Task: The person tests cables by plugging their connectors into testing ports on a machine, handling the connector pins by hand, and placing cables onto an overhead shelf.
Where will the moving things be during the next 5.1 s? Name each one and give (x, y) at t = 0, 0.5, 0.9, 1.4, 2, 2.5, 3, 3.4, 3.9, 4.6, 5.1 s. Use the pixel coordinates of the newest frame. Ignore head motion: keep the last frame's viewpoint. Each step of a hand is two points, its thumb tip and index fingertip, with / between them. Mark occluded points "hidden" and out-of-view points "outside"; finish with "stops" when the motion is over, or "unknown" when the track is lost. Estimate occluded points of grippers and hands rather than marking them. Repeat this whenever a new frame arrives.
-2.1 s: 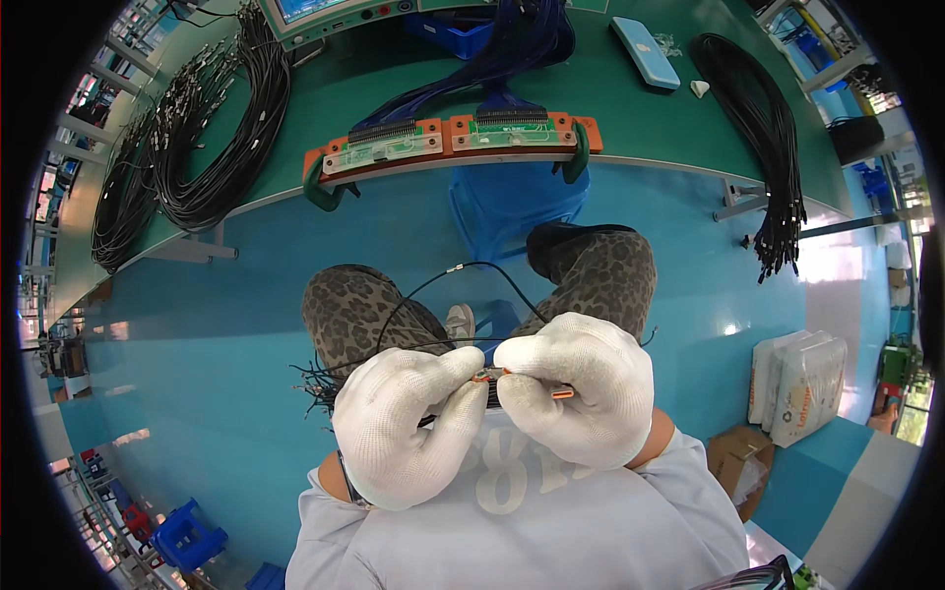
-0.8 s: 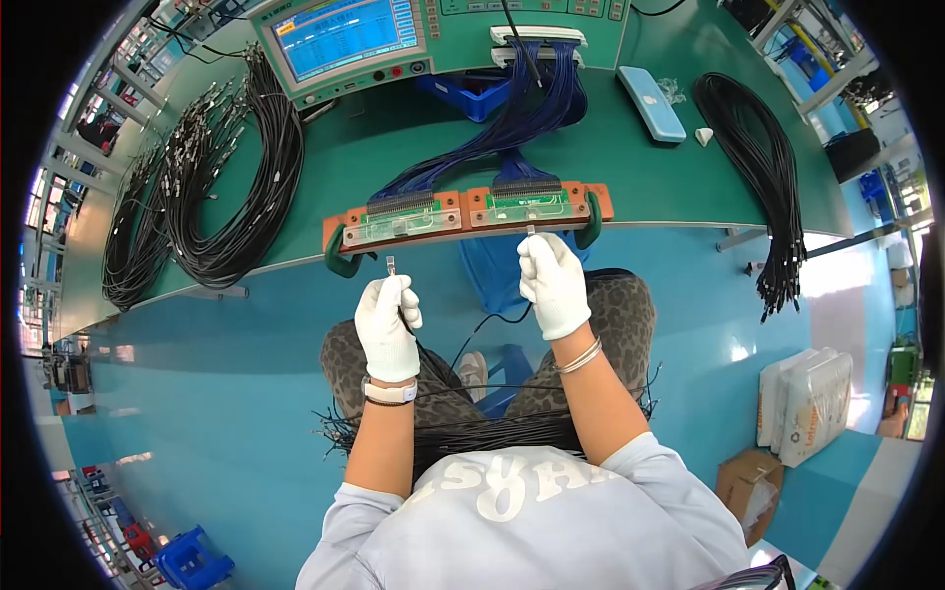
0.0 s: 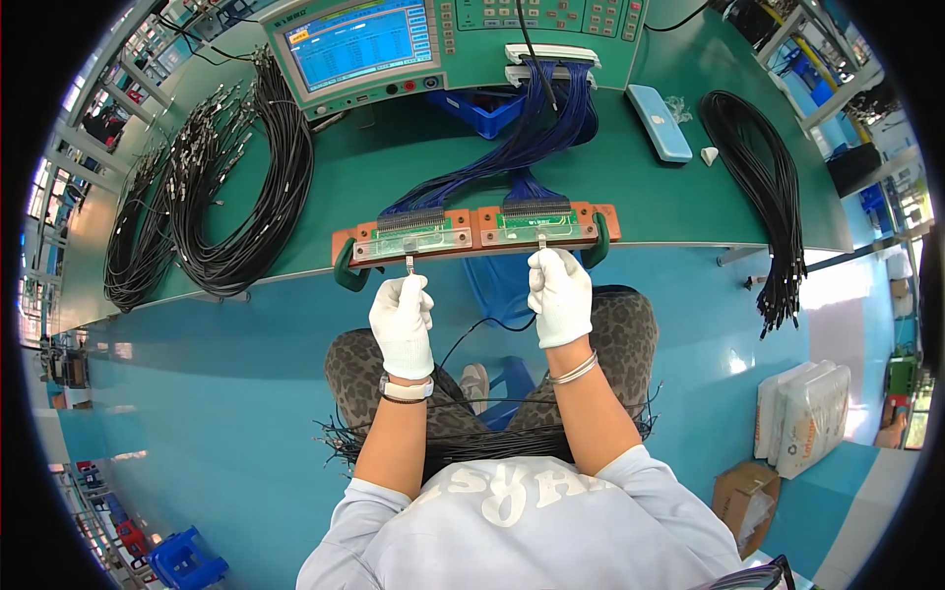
black cable with metal connectors: (455, 345) (457, 352) (465, 355) (466, 354) (462, 360) (453, 364) stops
left hand: (413, 278)/(419, 283) (407, 277)/(421, 281) (411, 274)/(426, 279) (411, 274)/(424, 277) (407, 271)/(419, 273) (367, 318)/(380, 316) (412, 332)/(411, 330) (414, 333)/(412, 332) (415, 333)/(414, 331) (416, 333)/(407, 314) (398, 332)/(378, 309)
right hand: (546, 253)/(536, 258) (547, 247)/(536, 251) (547, 247)/(537, 253) (548, 248)/(534, 253) (608, 288)/(596, 282) (598, 298)/(597, 296) (593, 303)/(595, 302) (594, 305)/(596, 304) (596, 306)/(596, 308) (597, 300)/(585, 300) (596, 290)/(576, 277)

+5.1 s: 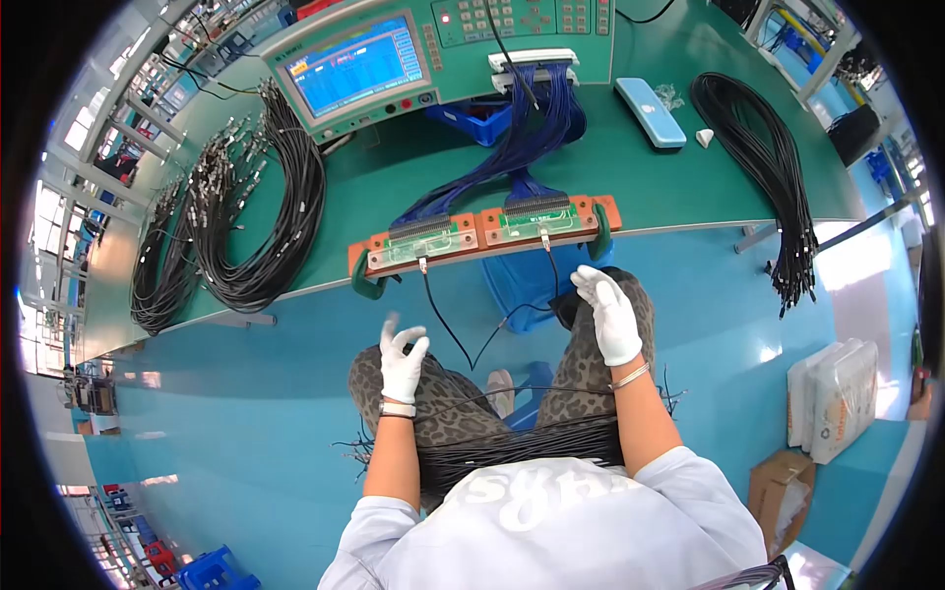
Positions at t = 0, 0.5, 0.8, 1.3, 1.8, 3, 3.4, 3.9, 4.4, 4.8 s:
black cable with metal connectors: (474, 367) (478, 351) (473, 337) (480, 359) (509, 335) (510, 362) (509, 361) (514, 372) stops
left hand: (418, 337)/(398, 317) (434, 334)/(432, 327) (443, 328)/(440, 323) (425, 298)/(436, 294) (421, 287)/(444, 276) (490, 468)/(493, 450) (488, 473)/(489, 453) (485, 456)/(488, 430) (485, 460)/(486, 439) (486, 468)/(483, 449)
right hand: (603, 279)/(583, 269) (554, 262)/(543, 251) (549, 262)/(543, 248) (545, 264)/(535, 256) (530, 302)/(515, 300) (522, 464)/(515, 456) (517, 468)/(513, 458) (512, 468)/(505, 476) (514, 466)/(503, 476) (512, 472)/(497, 478)

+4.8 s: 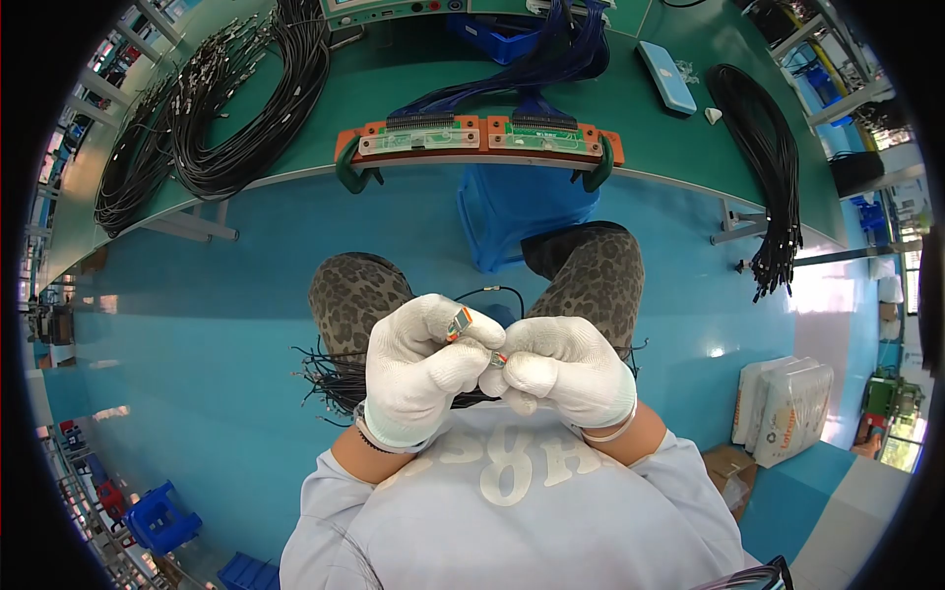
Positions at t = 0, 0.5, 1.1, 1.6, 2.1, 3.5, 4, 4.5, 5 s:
black cable with metal connectors: (487, 289) (482, 286) (491, 293) (526, 315) (547, 319) (427, 211) (519, 345) (599, 215) (585, 213)
left hand: (476, 362)/(480, 332) (470, 360)/(474, 330) (467, 324)/(479, 272) (484, 302)/(502, 277) (508, 309)/(520, 287) (518, 321)/(517, 304) (494, 238)/(505, 207) (525, 283)/(526, 284) (525, 240)/(519, 233)
right hand: (510, 367)/(489, 375) (503, 369)/(481, 371) (526, 284)/(508, 263) (534, 261)/(519, 254) (553, 279)/(539, 269) (542, 325)/(550, 296) (498, 262)/(495, 231) (733, 146)/(730, 130) (647, 220)/(644, 193)

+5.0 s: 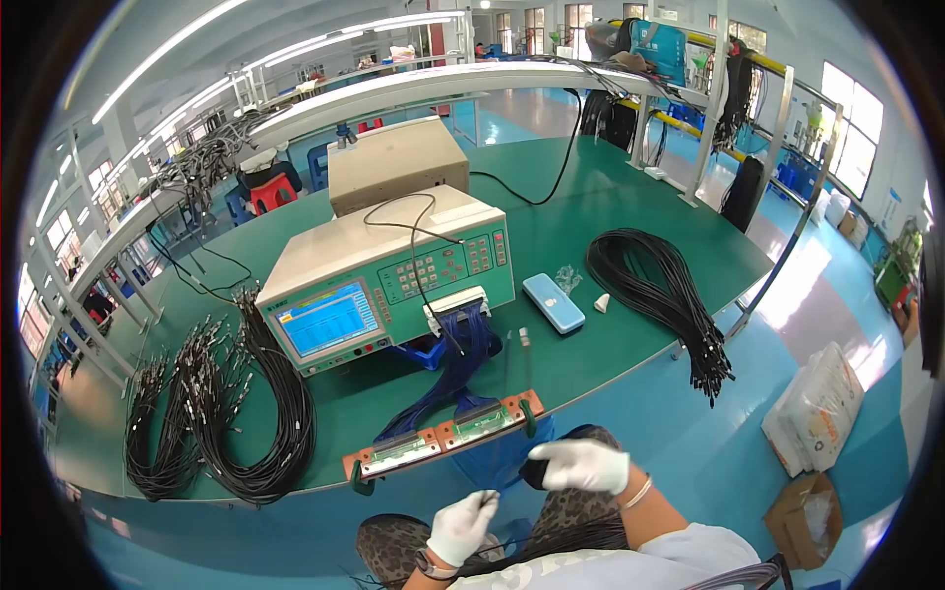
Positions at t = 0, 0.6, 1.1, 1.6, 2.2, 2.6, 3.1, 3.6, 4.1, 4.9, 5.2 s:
black cable with metal connectors: (517, 479) (551, 453) (582, 419) (719, 311) (394, 75) (370, 88) (378, 93) stops
black cable with metal connectors: hidden hidden hidden hidden hidden hidden hidden hidden hidden (253, 476) (321, 553)
left hand: (490, 504)/(487, 499) (490, 508)/(491, 493) (442, 512)/(454, 510) (369, 489)/(375, 482) (380, 435)/(378, 434) (382, 432)/(379, 430) (378, 435)/(375, 433) (265, 491)/(297, 509) (259, 481)/(275, 490) (236, 478)/(248, 475) (362, 540)/(360, 528)
right hand: (559, 462)/(552, 443) (620, 391)/(610, 394) (658, 353)/(651, 352) (795, 119)/(786, 100) (389, 78)/(383, 73) (382, 89)/(379, 79) (461, 136)/(457, 118) (764, 359)/(757, 349) (637, 363)/(627, 361) (537, 469)/(523, 473) (450, 489)/(420, 509)

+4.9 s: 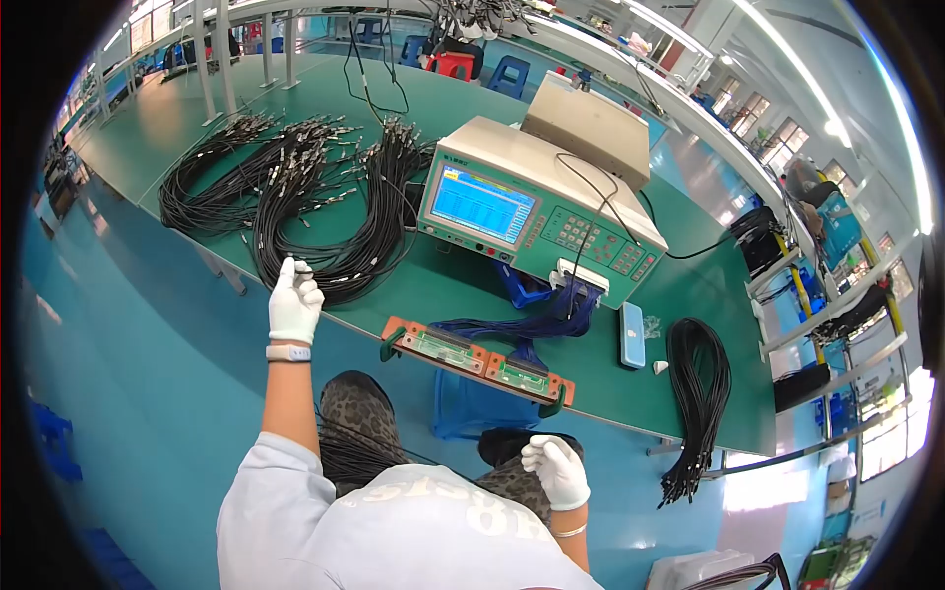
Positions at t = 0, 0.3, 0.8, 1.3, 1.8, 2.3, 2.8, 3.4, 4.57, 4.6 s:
black cable with metal connectors: (307, 273) (354, 390) (501, 349) (453, 458) (458, 439) (446, 490) (438, 448) (443, 455) (448, 449) (448, 449)
left hand: (287, 263)/(303, 269) (405, 404)/(416, 394) (320, 503)/(361, 518) (204, 321)/(209, 333) (329, 334)/(333, 309) (440, 394)/(452, 399) (442, 380)/(451, 393) unknown
right hand: (548, 445)/(534, 440) (486, 411)/(443, 408) (598, 510)/(600, 519) (694, 508)/(696, 499) (626, 441)/(625, 430) (525, 402)/(512, 405) (520, 398)/(514, 401) (520, 394)/(513, 392) (539, 410)/(531, 404) (543, 415)/(535, 408)

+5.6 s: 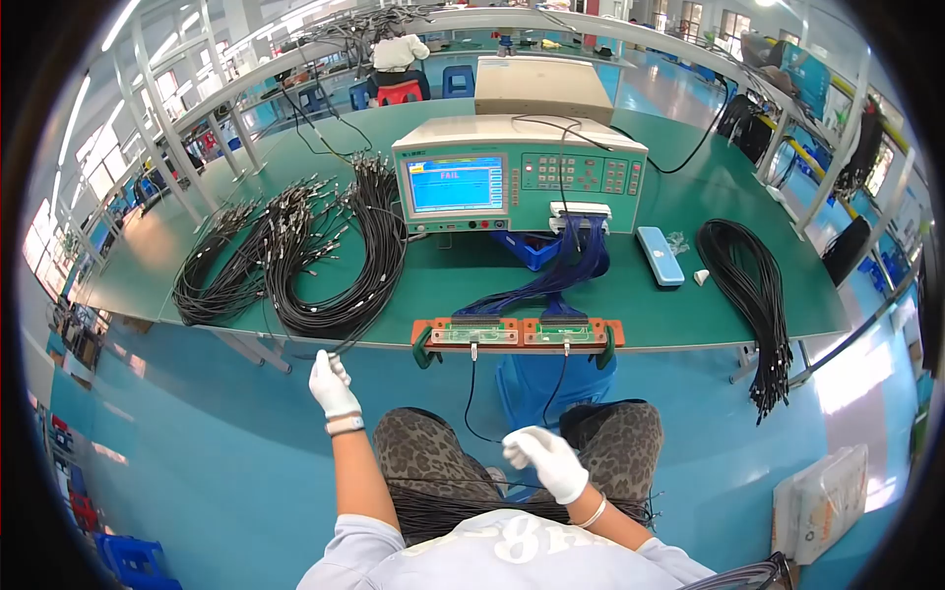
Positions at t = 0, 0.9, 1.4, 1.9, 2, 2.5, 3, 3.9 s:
black cable with metal connectors: (499, 441) (499, 441) (499, 441) (499, 441) (499, 441) (499, 441) (501, 425) (500, 410)
black cable with metal connectors: (340, 350) (502, 467) (509, 487) (518, 458) (518, 454) (509, 452) (498, 429) (513, 398)
left hand: (317, 354)/(330, 358) (234, 422)/(236, 410) (239, 441)/(243, 431) (405, 373)/(415, 362) (417, 363)/(429, 352) (438, 367)/(454, 367) (463, 346)/(480, 353) (471, 349)/(479, 349)
right hand: (525, 435)/(511, 439) (787, 416)/(786, 416) (780, 424)/(778, 414) (663, 358)/(654, 346) (651, 349)/(643, 337) (597, 360)/(583, 370) (577, 346)/(562, 346) (567, 357)/(558, 357)

